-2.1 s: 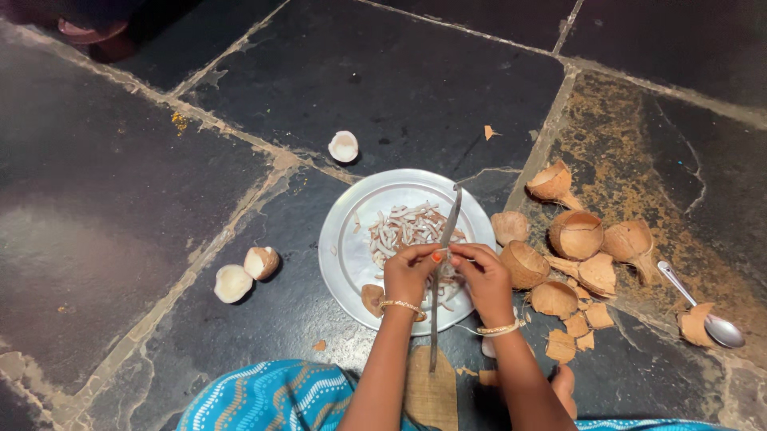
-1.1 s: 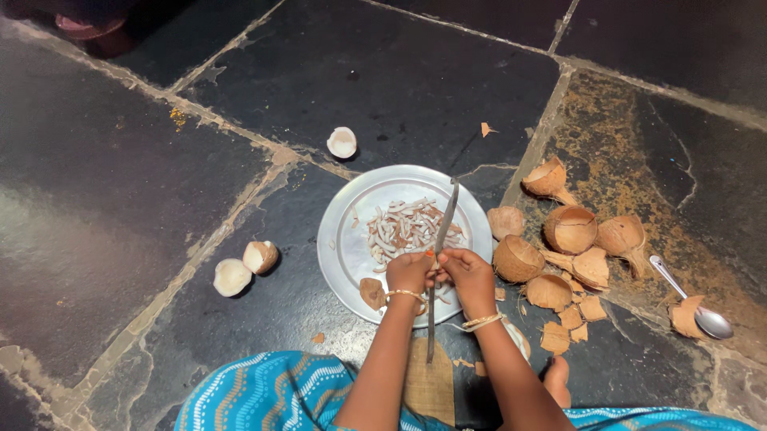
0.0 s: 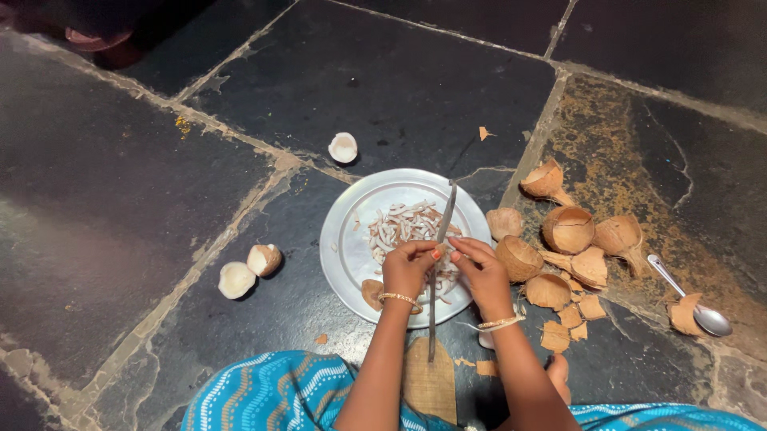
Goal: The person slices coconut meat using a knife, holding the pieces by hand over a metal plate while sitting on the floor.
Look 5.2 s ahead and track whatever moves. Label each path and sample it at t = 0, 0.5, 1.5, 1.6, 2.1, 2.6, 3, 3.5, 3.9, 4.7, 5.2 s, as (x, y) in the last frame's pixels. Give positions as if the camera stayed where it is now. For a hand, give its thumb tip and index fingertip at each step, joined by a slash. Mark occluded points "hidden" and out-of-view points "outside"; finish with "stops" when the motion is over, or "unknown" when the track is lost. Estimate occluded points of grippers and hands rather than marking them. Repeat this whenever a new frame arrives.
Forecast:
small thin piece of coconut meat: (441, 245) (441, 244) (441, 254) (439, 255) (436, 268) hidden hidden hidden hidden hidden hidden
brown-skinned chunk of coconut meat: (373, 293) (373, 293) (373, 293) (373, 293) (373, 293) (381, 285) (388, 278) (396, 269) (433, 256) (431, 233) (420, 249)
left hand: (438, 252)/(435, 245) (442, 246)/(440, 241) (436, 257)/(434, 255) (439, 259)/(437, 258) (426, 261)/(427, 266) (377, 257)/(377, 254) (387, 285)/(366, 272) (406, 275)/(392, 268) (423, 252)/(420, 240) (442, 243)/(436, 228) (431, 250)/(422, 245)
right hand: (450, 257)/(452, 237) (448, 251)/(449, 243) (449, 253)/(444, 251) (448, 254)/(444, 250) (445, 257)/(440, 264) (470, 249)/(462, 244) (443, 291)/(445, 292) (442, 266)/(439, 233) (454, 254)/(447, 249) (451, 244)/(454, 236) (445, 248)/(446, 245)

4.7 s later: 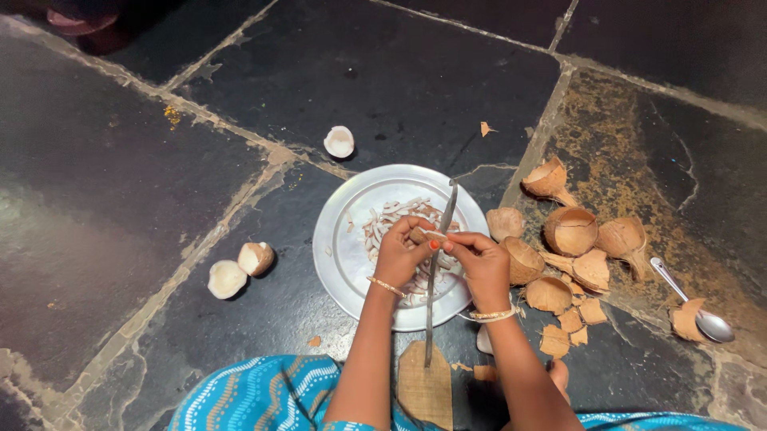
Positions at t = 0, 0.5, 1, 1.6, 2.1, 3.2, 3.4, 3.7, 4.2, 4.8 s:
brown-skinned chunk of coconut meat: (425, 236) (414, 251) (423, 244) (425, 241) (418, 249) (423, 246) (422, 250) (425, 255) (430, 268) (433, 255)
left hand: (438, 245)/(431, 229) (426, 250)/(417, 246) (436, 251)/(430, 238) (434, 246)/(431, 235) (432, 248)/(425, 241) (436, 245)/(431, 237) (435, 245)/(426, 242) (433, 248)/(425, 248) (427, 255)/(431, 255) (429, 256)/(426, 251)
right hand: (447, 246)/(449, 238) (440, 249)/(441, 245) (444, 250)/(445, 237) (442, 249)/(445, 240) (439, 250)/(439, 246) (443, 248)/(444, 241) (443, 249)/(442, 245) (439, 253)/(440, 247) (436, 260)/(439, 256) (457, 251)/(447, 248)

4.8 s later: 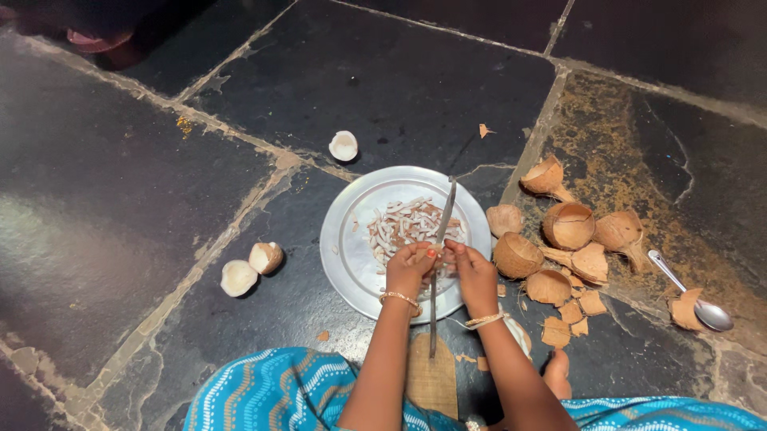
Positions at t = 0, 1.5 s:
right hand: (457, 248)/(447, 246) (438, 254)/(440, 252)

